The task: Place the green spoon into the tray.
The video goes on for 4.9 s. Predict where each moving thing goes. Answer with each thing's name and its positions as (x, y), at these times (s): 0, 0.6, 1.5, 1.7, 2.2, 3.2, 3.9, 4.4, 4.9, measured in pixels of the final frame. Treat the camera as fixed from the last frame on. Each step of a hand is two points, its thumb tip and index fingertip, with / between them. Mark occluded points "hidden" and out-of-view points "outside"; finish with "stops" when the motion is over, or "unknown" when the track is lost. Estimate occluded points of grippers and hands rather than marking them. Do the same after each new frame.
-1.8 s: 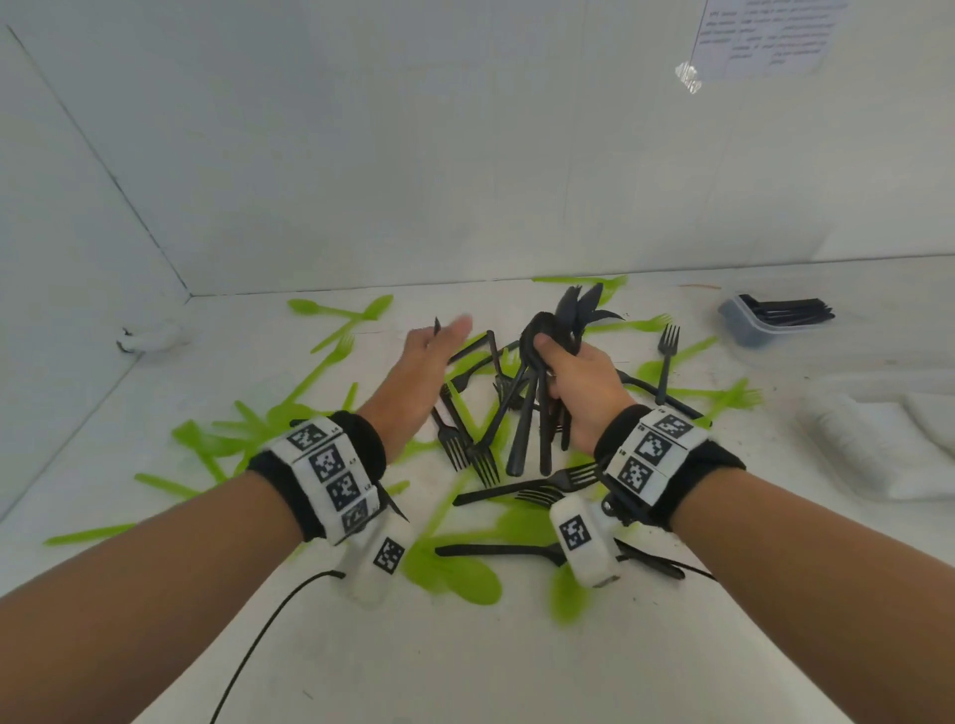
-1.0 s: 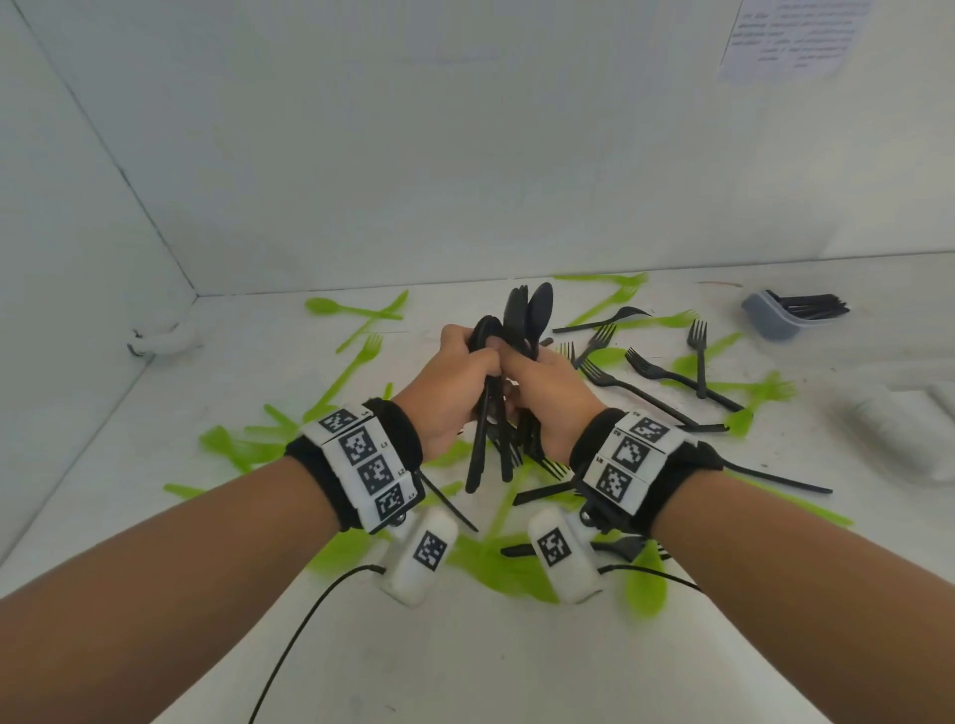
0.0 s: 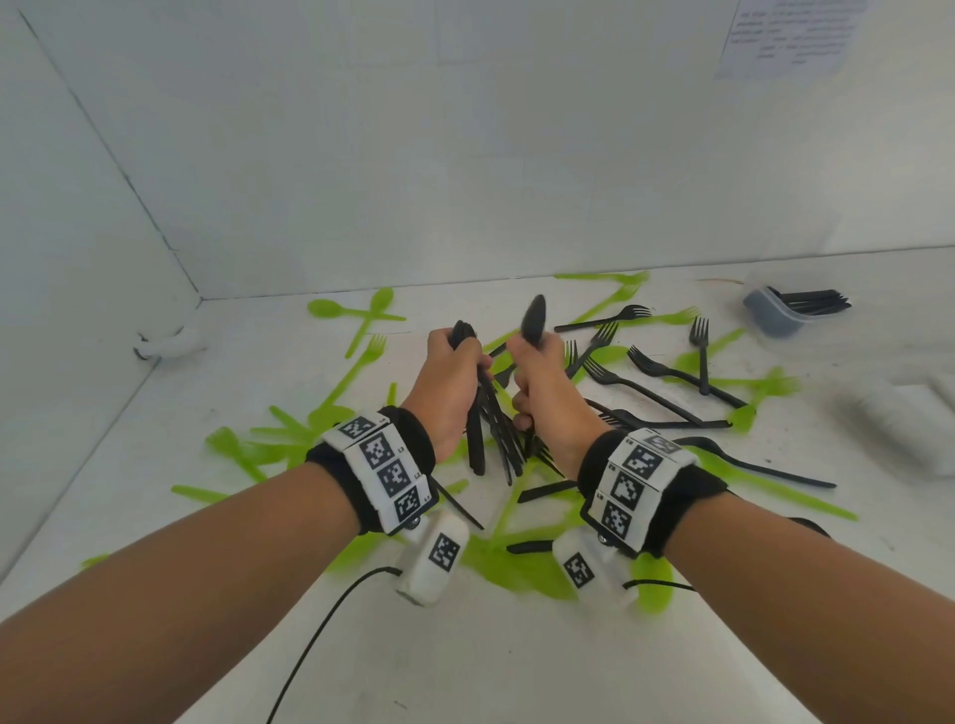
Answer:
bunch of black plastic spoons: (480, 385) (454, 372) (542, 348) (622, 346) (855, 311) (872, 285) (814, 298) (793, 310) (791, 301)
left hand: (476, 353)/(477, 341) (465, 323)/(461, 319) (502, 362)/(522, 335) (588, 359)/(602, 332) (830, 324)/(842, 305) (816, 282)/(812, 257) (778, 292)/(775, 297) (780, 290)/(771, 306) (772, 304)/(775, 288)
right hand: (508, 338)/(503, 337) (452, 364)/(442, 310) (576, 357)/(561, 344) (657, 355)/(637, 344) (903, 315)/(869, 308) (918, 282)/(899, 290) (860, 300)/(840, 305) (822, 304)/(812, 301) (816, 299)/(809, 292)

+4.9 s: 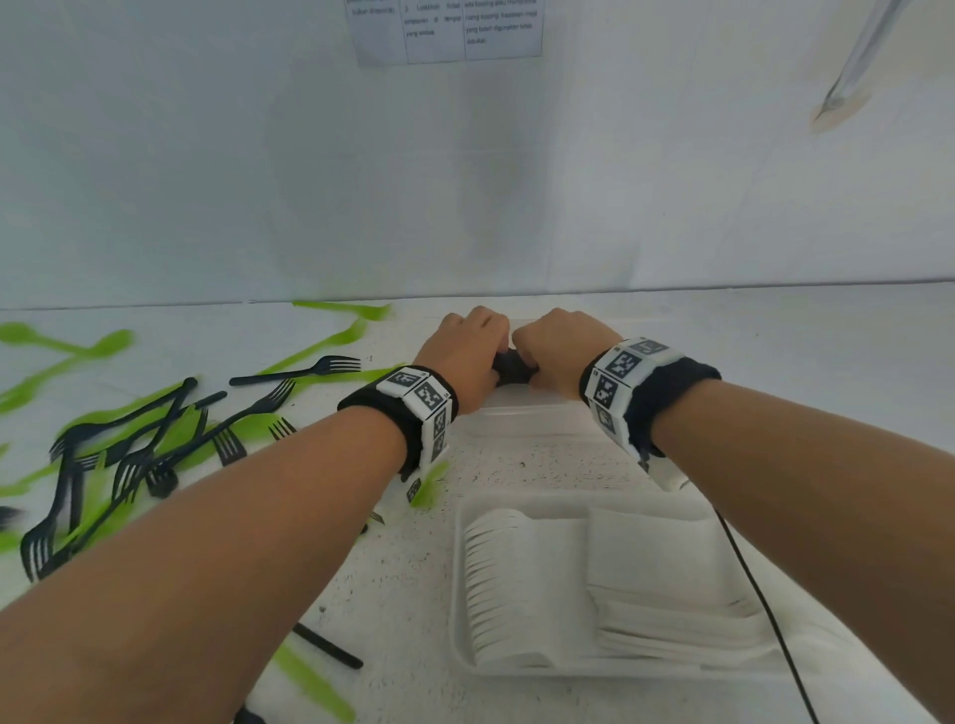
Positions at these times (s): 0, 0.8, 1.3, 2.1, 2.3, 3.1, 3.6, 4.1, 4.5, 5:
bunch of black plastic spoons: (512, 367) (541, 364) (522, 372) stops
bunch of black plastic forks: hidden hidden hidden hidden hidden (86, 568) (85, 613) (127, 574) (170, 567) (157, 560)
left hand: (488, 369)/(496, 348) (494, 371)/(498, 351) (453, 350)/(433, 321) (172, 566)/(167, 519) (150, 602)/(163, 567) (80, 581)/(51, 582) (65, 654)/(52, 631) (126, 608)/(105, 576) (155, 607)/(118, 604) (146, 582)/(107, 604)
right hand: (535, 369)/(536, 357) (607, 365)/(611, 362) (469, 333)/(497, 299) (187, 536)/(240, 496) (188, 597)/(221, 584) (41, 531)/(82, 537) (184, 587)/(215, 568) (164, 589)/(202, 575) (275, 559)/(290, 549) (232, 585)/(244, 599)

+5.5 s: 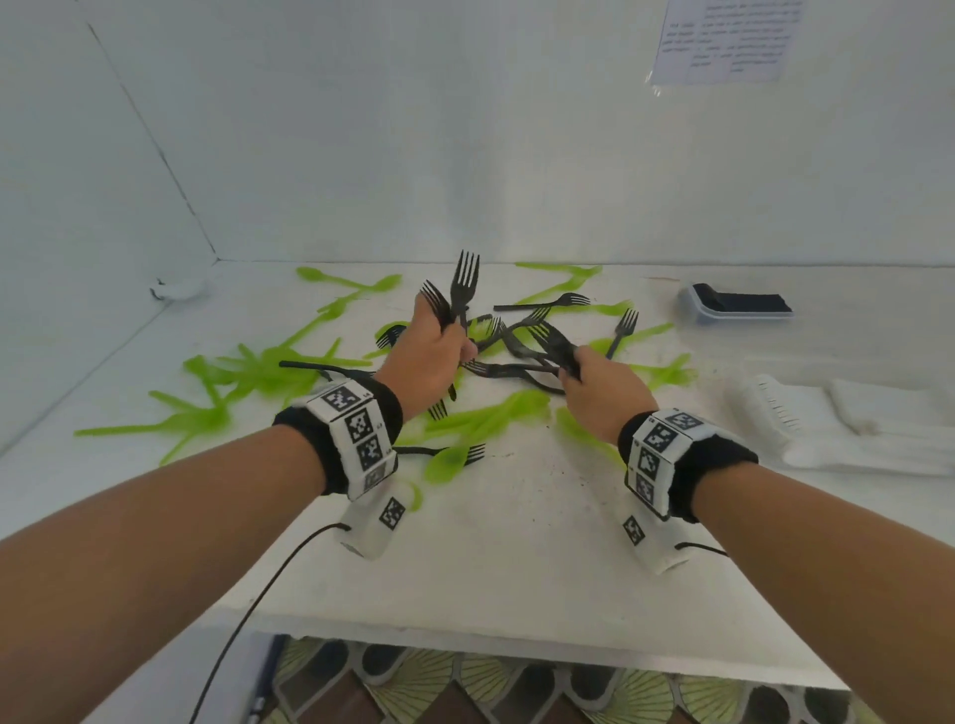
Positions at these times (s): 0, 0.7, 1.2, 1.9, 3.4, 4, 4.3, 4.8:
bunch of black plastic forks: (452, 306) (450, 416) (465, 368) (501, 398) (527, 342) (560, 315) (569, 311) (538, 317)
left hand: (458, 325)/(459, 318) (433, 433)/(420, 427) (465, 392)/(451, 398) (542, 352)/(548, 375) (521, 352)/(516, 356) (563, 323)/(557, 333) (571, 348)/(548, 318) (538, 339)/(528, 334)
right hand: (566, 369)/(570, 373) (561, 397)/(560, 382) (533, 354)/(550, 362) (558, 345)/(572, 352) (601, 315)/(609, 311) (627, 311)/(633, 318) (616, 342)/(628, 350) (606, 314)/(620, 311)

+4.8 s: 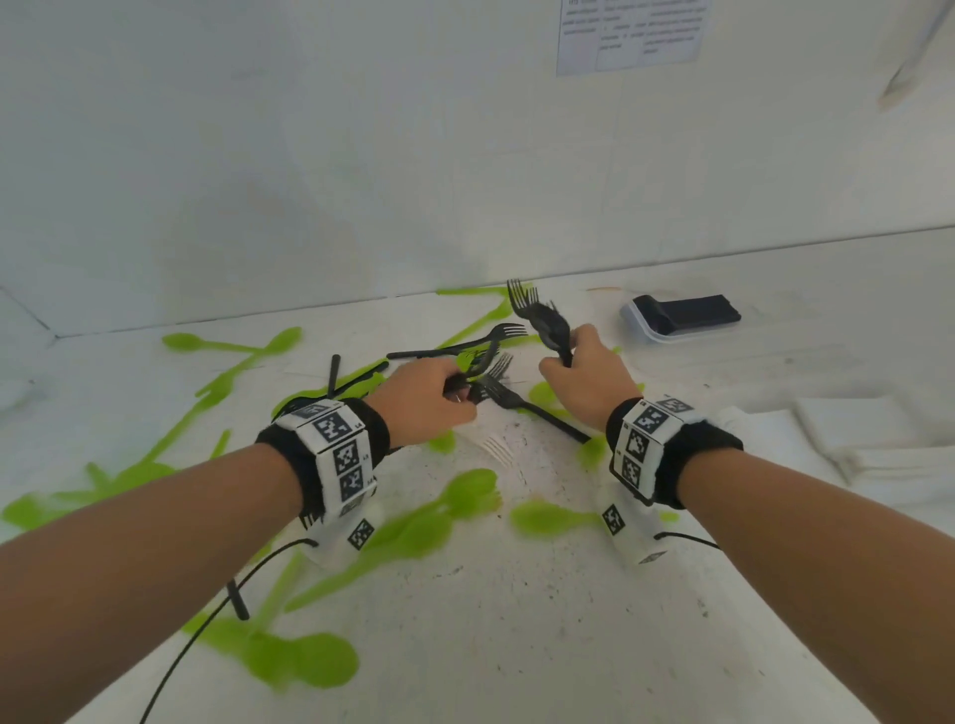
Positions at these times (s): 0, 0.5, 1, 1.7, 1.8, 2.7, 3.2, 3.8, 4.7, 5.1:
bunch of black plastic forks: (469, 376) (432, 342) (424, 386) (484, 378) (463, 379) (400, 398) (378, 395) (394, 409) (403, 392) (418, 408)
left hand: (472, 405)/(458, 403) (430, 347)/(439, 347) (435, 390)/(442, 383) (391, 437)/(410, 425) (394, 434)/(407, 418) (369, 433)/(370, 384) (319, 385)/(345, 409) (388, 424)/(388, 389) (406, 363)/(398, 341) (424, 371)/(410, 367)
right hand: (547, 359)/(562, 351) (449, 368)/(437, 387) (467, 357)/(458, 369) (451, 367)/(450, 397) (433, 372)/(433, 400) (375, 388)/(369, 411) (363, 379)/(360, 397) (378, 383)/(372, 397) (488, 378)/(484, 392) (447, 386)/(430, 395)

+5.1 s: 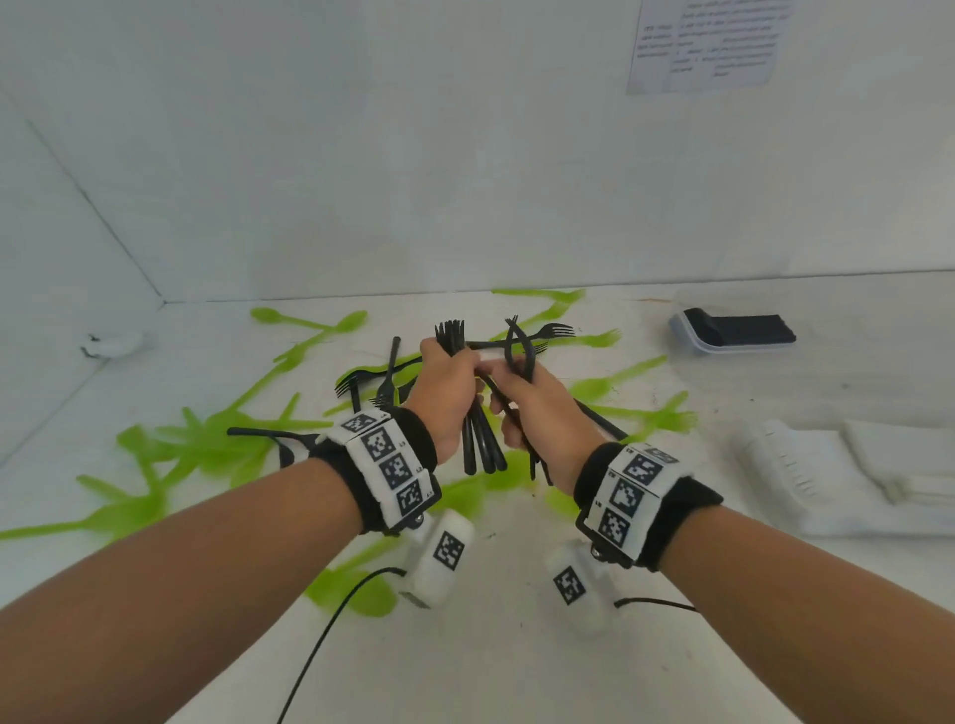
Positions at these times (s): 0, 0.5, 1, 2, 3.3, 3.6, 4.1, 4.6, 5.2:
bunch of black plastic forks: (469, 385) (465, 377) (441, 381) (444, 400) (463, 406) (471, 404) (434, 411) (450, 396) (708, 377)
white plastic fork: hidden hidden hidden hidden hidden hidden hidden (531, 375) (812, 376)
left hand: (477, 352)/(465, 349) (463, 339)/(463, 351) (441, 358)/(443, 340) (452, 370)/(459, 333) (479, 390)/(460, 328) (479, 390)/(480, 346) (455, 410)/(466, 379) (470, 408)/(482, 365) (749, 402)/(698, 371)
right hand: (498, 366)/(481, 373) (461, 365)/(451, 353) (447, 379)/(419, 360) (465, 349)/(435, 351) (483, 365)/(451, 376) (478, 373)/(469, 360) (516, 411)/(517, 400) (564, 378)/(552, 375) (895, 390)/(863, 386)

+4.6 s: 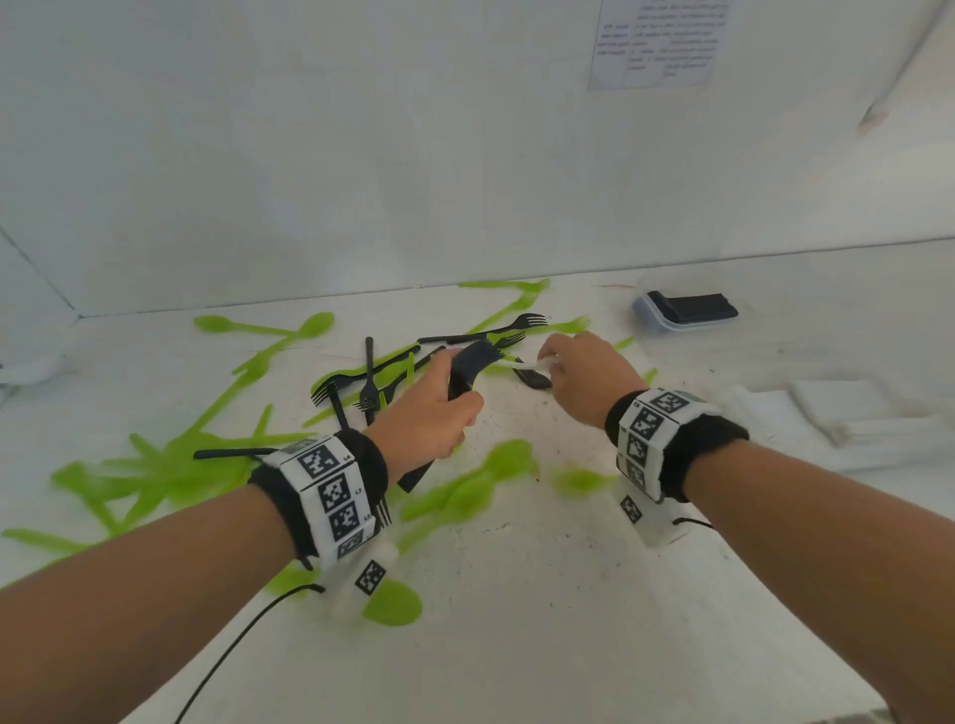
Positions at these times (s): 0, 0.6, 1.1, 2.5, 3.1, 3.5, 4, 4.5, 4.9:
bunch of black plastic forks: (455, 391) (688, 353) (709, 362) (702, 363) (731, 270) (727, 258) (711, 294) (679, 307) (673, 311)
white plastic fork: (525, 364) (779, 345) (862, 387) (833, 392) hidden hidden hidden hidden hidden
left hand: (476, 401)/(487, 358) (726, 373)/(678, 348) (724, 385)/(690, 364) (718, 384)/(682, 365) (749, 233)/(734, 232) (729, 253)/(713, 235) (703, 265)/(683, 270) (658, 314)/(665, 301) (668, 311)/(667, 301)
right hand: (558, 364)/(544, 363) (844, 352)/(817, 351) (934, 368)/(906, 380) (915, 369)/(900, 391) (739, 299)/(711, 289) (748, 283)/(732, 269) (730, 308)/(723, 306) (715, 320)/(709, 315) (694, 319)/(710, 313)

